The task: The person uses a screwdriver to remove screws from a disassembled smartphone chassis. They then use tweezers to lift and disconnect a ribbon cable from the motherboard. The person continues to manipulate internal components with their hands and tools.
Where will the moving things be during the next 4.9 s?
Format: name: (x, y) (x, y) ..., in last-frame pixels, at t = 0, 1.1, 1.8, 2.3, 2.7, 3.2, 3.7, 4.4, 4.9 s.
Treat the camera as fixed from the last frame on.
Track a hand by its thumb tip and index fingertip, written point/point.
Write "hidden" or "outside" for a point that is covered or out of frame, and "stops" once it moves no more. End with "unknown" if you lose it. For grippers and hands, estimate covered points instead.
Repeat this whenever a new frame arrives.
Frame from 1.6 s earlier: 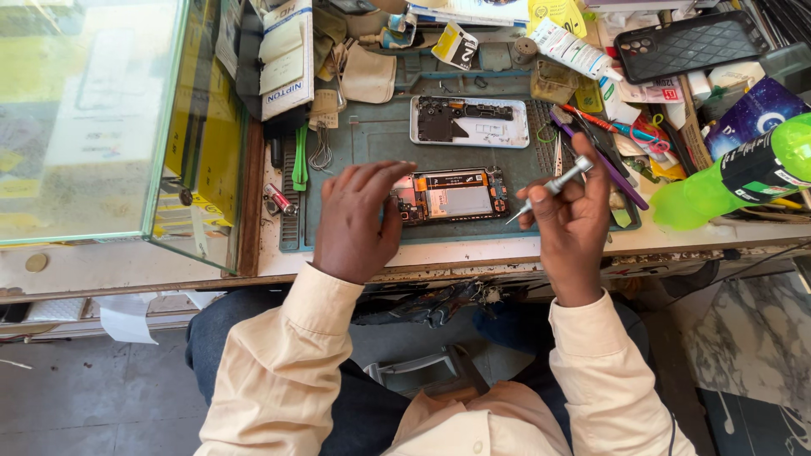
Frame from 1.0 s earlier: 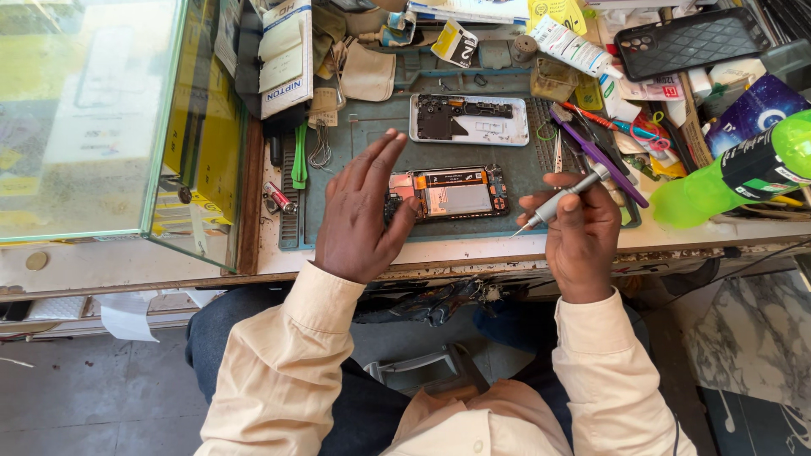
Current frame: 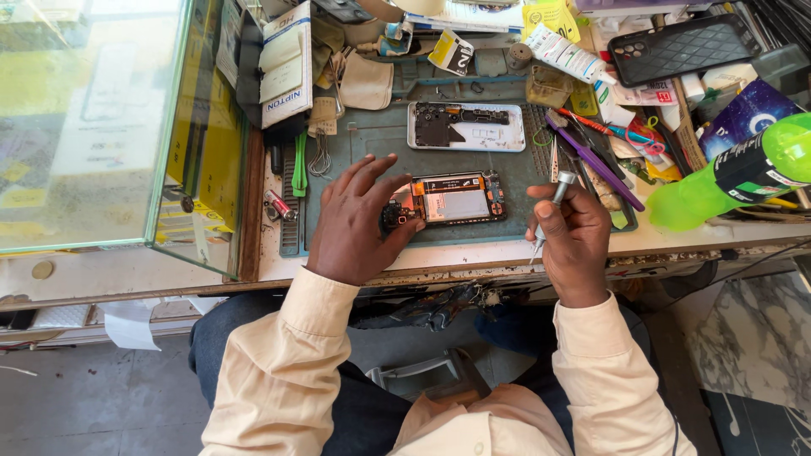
silver precision screwdriver: (551, 213) (547, 167) stops
right hand: (544, 208)/(537, 194) (527, 165)/(530, 163) (523, 169)/(529, 174) stops

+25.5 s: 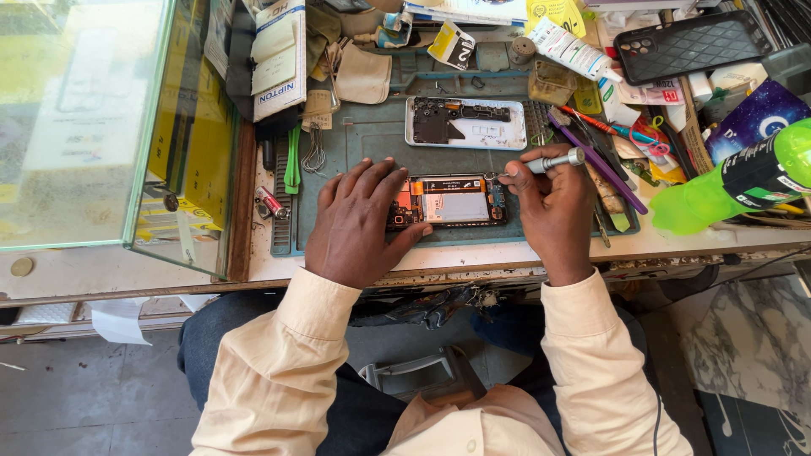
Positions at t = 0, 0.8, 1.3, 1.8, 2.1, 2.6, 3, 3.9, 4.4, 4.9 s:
silver precision screwdriver: (537, 166) (537, 173) (538, 172) (542, 175) (545, 176) (560, 175) (550, 169) (547, 165) (541, 168) (533, 172)
left hand: (427, 229)/(399, 168) (425, 230)/(399, 168) (427, 230)/(399, 169) (427, 231)/(399, 165) (416, 226)/(393, 161) (379, 204)/(377, 194) (409, 224)/(393, 176) (416, 236)/(399, 177) (415, 239)/(394, 165) (400, 239)/(375, 165)
right hand: (510, 165)/(522, 162) (509, 171)/(517, 170) (509, 171)/(517, 170) (515, 171)/(525, 172) (519, 170)/(528, 172) (532, 166)/(535, 168) (529, 165)/(542, 143) (536, 163)/(562, 145) (529, 162)/(550, 157) (443, 226)/(440, 193)

